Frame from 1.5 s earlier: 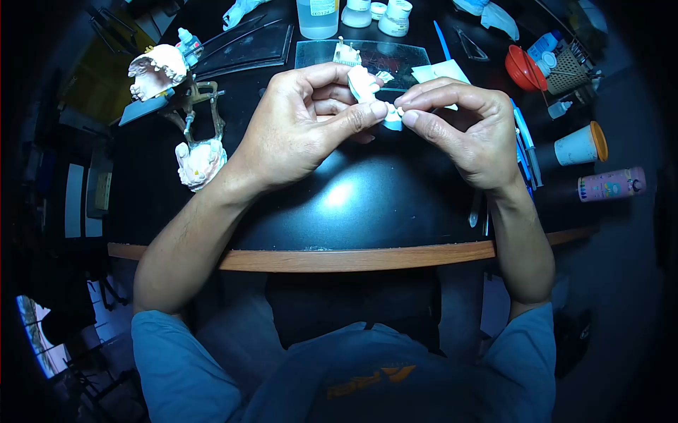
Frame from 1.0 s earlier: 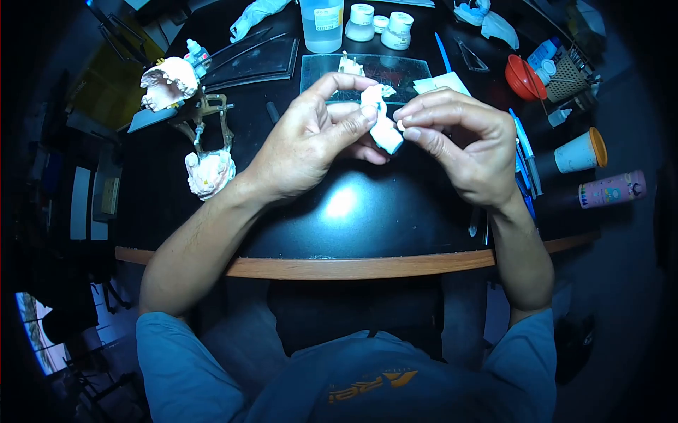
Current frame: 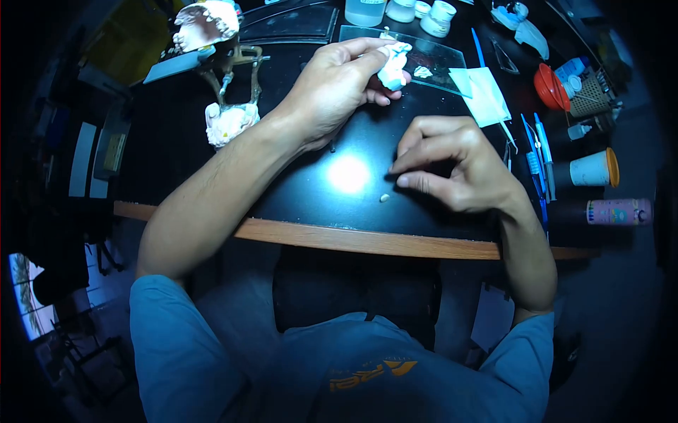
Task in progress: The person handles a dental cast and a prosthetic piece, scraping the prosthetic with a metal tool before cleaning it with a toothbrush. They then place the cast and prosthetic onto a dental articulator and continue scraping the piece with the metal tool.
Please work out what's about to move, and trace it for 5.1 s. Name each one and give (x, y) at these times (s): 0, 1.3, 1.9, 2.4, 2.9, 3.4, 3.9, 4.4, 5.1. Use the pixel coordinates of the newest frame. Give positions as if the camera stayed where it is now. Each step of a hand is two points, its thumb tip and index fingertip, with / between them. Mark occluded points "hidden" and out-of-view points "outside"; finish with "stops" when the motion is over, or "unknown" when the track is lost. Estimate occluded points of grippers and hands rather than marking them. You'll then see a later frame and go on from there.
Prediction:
white partial dental cast: (393, 66) (418, 86) (419, 91) (418, 95) (418, 93) (417, 94) (418, 96) (419, 96) (423, 87)
small prosthetic tooth crown: (385, 198) (430, 107) (430, 109) (425, 114) (426, 113) (425, 114) (427, 119) (429, 114) (432, 108)
left hand: (392, 51)/(399, 49) (418, 122)/(433, 61) (423, 128)/(431, 65) (422, 130)/(432, 70) (423, 128)/(431, 68) (421, 131)/(427, 70) (424, 134)/(430, 72) (423, 133)/(431, 71) (423, 128)/(433, 53)
right hand: (403, 185)/(396, 172) (436, 113)/(429, 96) (435, 116)/(434, 107) (434, 119)/(428, 110) (433, 117)/(429, 109) (434, 120)/(428, 110) (435, 125)/(428, 116) (435, 120)/(435, 91) (438, 114)/(446, 67)

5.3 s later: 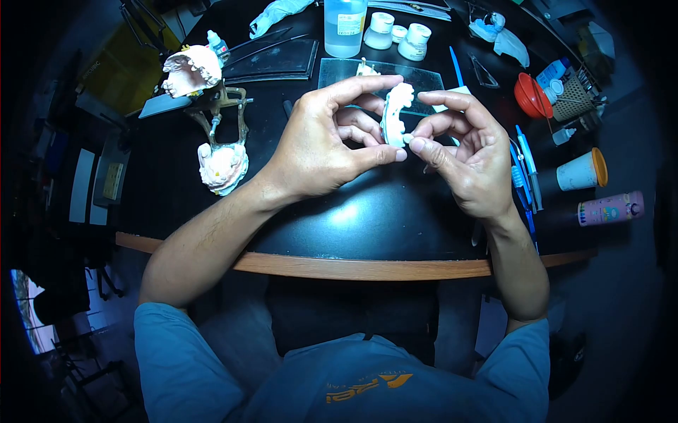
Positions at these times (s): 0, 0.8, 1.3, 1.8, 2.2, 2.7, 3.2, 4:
white partial dental cast: (394, 116) (395, 122) (395, 135) (399, 125) (398, 122) (397, 120) (405, 117) (412, 133)
left hand: (397, 159)/(401, 84) (393, 158)/(395, 96) (392, 168)/(400, 113) (397, 164)/(401, 96) (400, 162)/(399, 88) (400, 162)/(395, 84) (401, 160)/(405, 83) (396, 146)/(406, 121)
right hand: (415, 141)/(420, 98) (414, 142)/(429, 117) (421, 156)/(398, 127) (416, 146)/(422, 93) (417, 147)/(423, 92) (414, 149)/(423, 95) (422, 139)/(424, 98) (422, 135)/(428, 108)

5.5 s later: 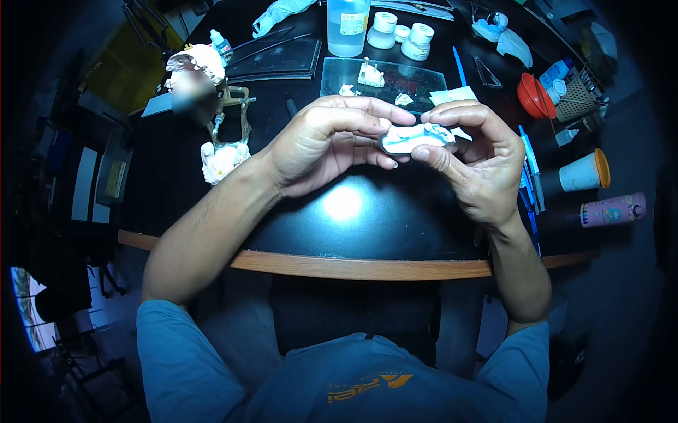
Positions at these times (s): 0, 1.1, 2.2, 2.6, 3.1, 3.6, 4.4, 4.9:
white partial dental cast: (417, 137) (411, 123) (412, 134) (411, 135) (409, 137) (414, 147) (415, 164) (411, 145)
left hand: (383, 123)/(410, 121) (388, 127)/(406, 84) (399, 144)/(412, 117) (396, 147)/(409, 119) (398, 148)/(409, 120) (402, 141)/(409, 118) (402, 145)/(415, 125) (399, 149)/(413, 125)
right hand: (418, 149)/(430, 119) (416, 145)/(427, 134) (418, 142)/(423, 129) (419, 141)/(421, 131) (420, 141)/(418, 128) (422, 137)/(419, 127) (422, 143)/(418, 136) (418, 143)/(424, 130)

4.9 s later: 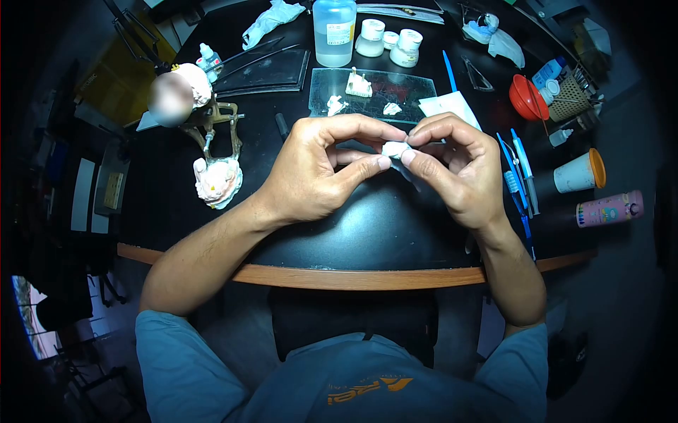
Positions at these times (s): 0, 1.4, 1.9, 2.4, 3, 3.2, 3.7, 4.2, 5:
white partial dental cast: (397, 158) (401, 144) (399, 144) (397, 146) (403, 141) (402, 139) (404, 140) (402, 149) (403, 155)
left hand: (384, 162)/(399, 137) (375, 143)/(389, 111) (376, 144)/(386, 105) (373, 141)/(381, 132) (364, 133)/(383, 127) (370, 141)/(386, 129) (374, 154)/(379, 130) (373, 163)/(379, 132) (372, 168)/(380, 133)
right hand: (404, 156)/(410, 142) (392, 171)/(402, 137) (394, 170)/(401, 138) (412, 145)/(403, 127) (427, 134)/(408, 113) (429, 132)/(407, 115) (471, 252)/(465, 230) (489, 353)/(492, 349) (500, 346)/(509, 324)

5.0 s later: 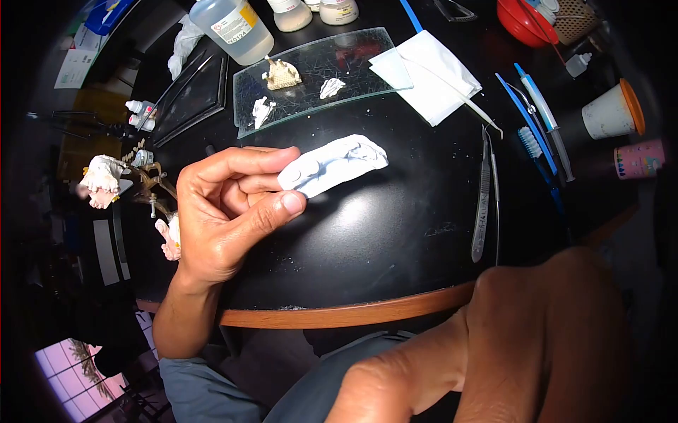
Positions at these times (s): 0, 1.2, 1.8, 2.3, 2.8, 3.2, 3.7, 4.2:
white partial dental cast: (334, 165) (331, 160) (331, 159) (333, 160) (309, 155) (302, 160) (324, 184) (313, 197)
small prosthetic tooth crown: (293, 176) (293, 171) hidden hidden hidden hidden hidden (336, 237)
left hand: (289, 202)/(287, 147) (289, 195)/(289, 148) (298, 196)/(299, 149) (300, 198)/(300, 149) (291, 185)/(278, 120) (283, 183)/(269, 123) (286, 184)/(313, 162) (291, 238)/(329, 152)
right hand: outside outside/(524, 400) (400, 104)/(360, 72) (384, 103)/(360, 78) (330, 177)/(313, 136) (322, 191)/(305, 154) (334, 163)/(321, 153) (319, 187)/(291, 121)

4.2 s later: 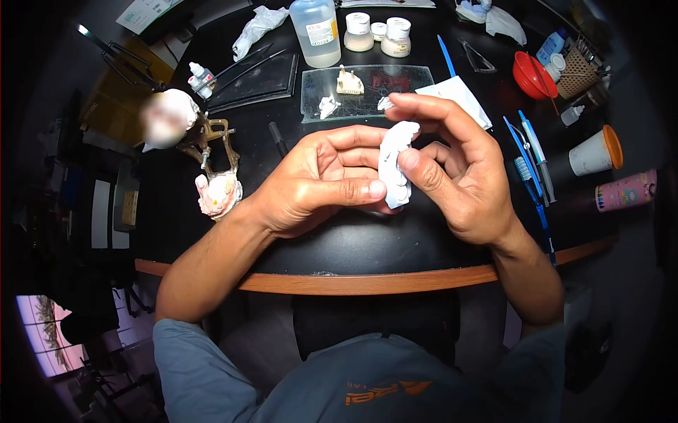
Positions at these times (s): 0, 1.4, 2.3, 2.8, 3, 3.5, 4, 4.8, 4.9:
white partial dental cast: (394, 163) (373, 133) (372, 138) (375, 135) (375, 135) (374, 140) (374, 141) (378, 180) (380, 181)
small prosthetic tooth crown: (402, 195) (383, 150) (382, 154) (387, 150) (388, 151) hidden hidden hidden hidden
left hand: (378, 184)/(400, 141) (373, 162)/(378, 113) (370, 168)/(379, 113) (374, 173)/(380, 123) (378, 172)/(383, 123) (385, 175)/(378, 135) (384, 179)/(378, 143) (370, 204)/(378, 148) (367, 208)/(375, 142)
right hand: (404, 155)/(393, 111) (413, 163)/(398, 153) (403, 173)/(397, 152) (403, 171)/(399, 155) (405, 169)/(402, 155) (400, 166)/(399, 154) (398, 171)/(396, 159) (401, 195)/(404, 183) (403, 194)/(406, 183)

